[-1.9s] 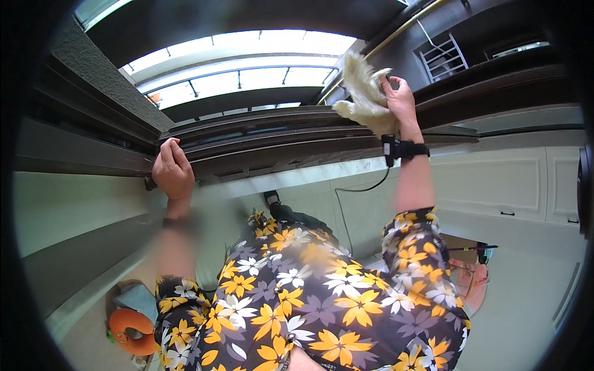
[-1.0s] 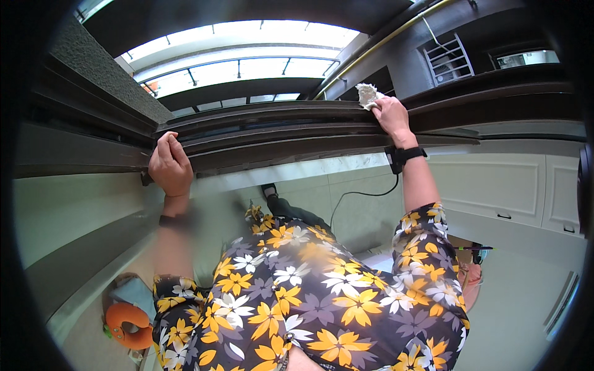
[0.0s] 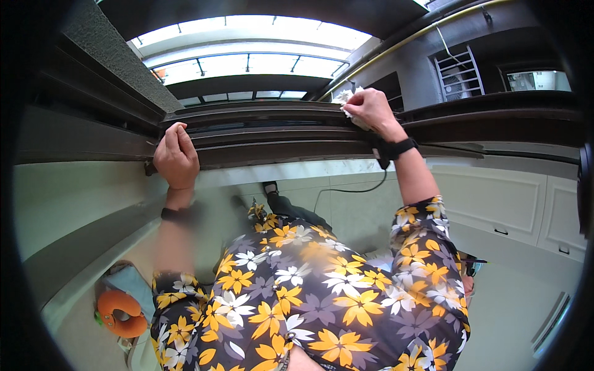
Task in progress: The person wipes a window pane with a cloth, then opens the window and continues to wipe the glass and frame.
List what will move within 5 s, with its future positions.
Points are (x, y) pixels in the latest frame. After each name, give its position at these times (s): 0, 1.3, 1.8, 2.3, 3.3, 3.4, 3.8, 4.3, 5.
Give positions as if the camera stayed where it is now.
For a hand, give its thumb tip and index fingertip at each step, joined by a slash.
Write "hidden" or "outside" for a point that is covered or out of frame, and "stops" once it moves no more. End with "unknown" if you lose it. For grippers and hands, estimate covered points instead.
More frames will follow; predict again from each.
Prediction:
white cleaning cloth: (349, 102) (322, 100) (289, 101) (283, 102) (275, 103) (266, 104) (266, 103) (260, 102) (191, 108)
left hand: (180, 127)/(184, 125) (180, 129)/(182, 125) (183, 127)/(185, 124) (186, 128)/(189, 126) (190, 130)/(192, 128) (192, 127)/(194, 125) (194, 128)/(195, 126) (195, 126)/(197, 124) (199, 123)/(199, 123)
right hand: (343, 107)/(349, 104) (321, 104)/(324, 101) (291, 100)/(293, 98) (283, 101)/(285, 100) (276, 102)/(278, 101) (265, 100)/(266, 100) (267, 100)/(270, 99) (260, 100)/(263, 98) (197, 101)/(198, 98)

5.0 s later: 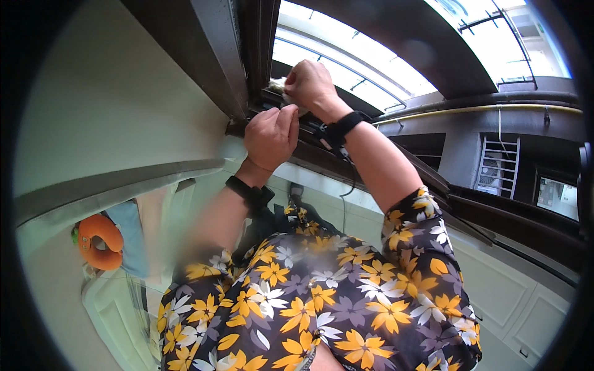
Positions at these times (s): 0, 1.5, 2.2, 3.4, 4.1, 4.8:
white cleaning cloth: (281, 89) (287, 82) (281, 87) (319, 84) (360, 124) (438, 178)
left hand: (296, 111)/(295, 110) (298, 111)/(296, 109) (298, 112)/(298, 109) (296, 112)/(296, 109) (280, 113)/(283, 109) (266, 108)/(268, 106)
right hand: (290, 86)/(291, 84) (290, 68)/(292, 67) (278, 87)/(276, 82) (315, 66)/(317, 59) (362, 146)/(358, 131) (441, 180)/(439, 178)

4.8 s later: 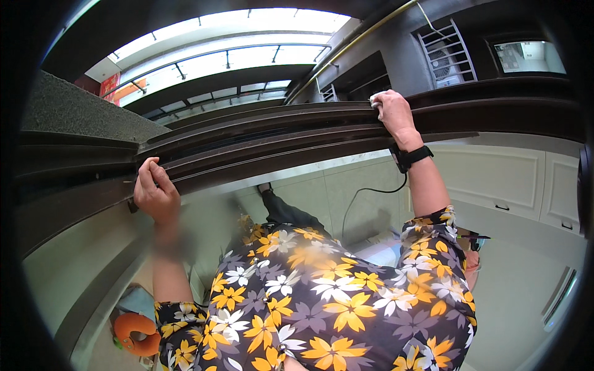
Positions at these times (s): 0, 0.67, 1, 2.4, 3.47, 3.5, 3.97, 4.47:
white cleaning cloth: (375, 102) (362, 105) (361, 105) (328, 100) (280, 102) (285, 101) (275, 103) (262, 106)
left hand: (151, 162)/(154, 157) (152, 164)/(154, 159) (153, 163)/(154, 158) (156, 159)/(158, 155) (158, 155)/(161, 151) stops
right hand: (379, 102)/(376, 101) (367, 101)/(362, 97) (361, 98)/(361, 96) (330, 100)/(328, 92) (282, 101)/(284, 93) (285, 101)/(289, 92) (273, 104)/(276, 96) (259, 105)/(261, 95)

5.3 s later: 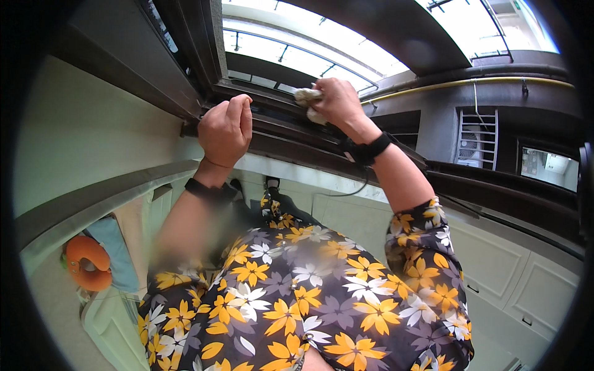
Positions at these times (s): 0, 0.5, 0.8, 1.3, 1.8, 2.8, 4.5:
white cleaning cloth: (309, 101) (294, 95) (263, 82) (253, 79) (259, 59) (244, 71) (242, 68)
left hand: (247, 101)/(248, 100) (250, 102)/(252, 100) (255, 102)/(255, 100) (258, 102)/(257, 101) (263, 99)/(262, 97) stops
right hand: (311, 100)/(315, 93) (294, 95)/(298, 85) (270, 85)/(272, 75) (260, 82)/(265, 75) (255, 53)/(268, 47) (263, 68)/(249, 65) (241, 81)/(244, 74)

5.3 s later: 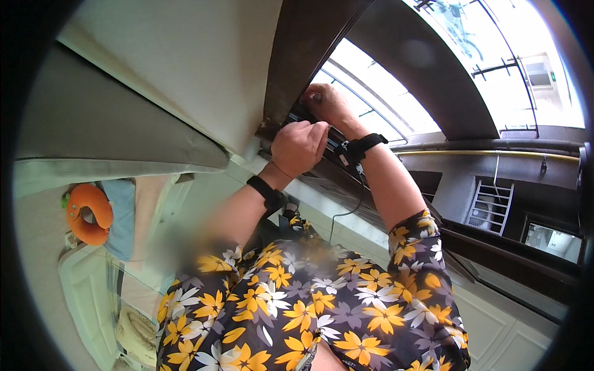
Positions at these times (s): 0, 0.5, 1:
right hand: (303, 101)/(301, 97) (311, 88)/(312, 88) (320, 85)/(322, 85)

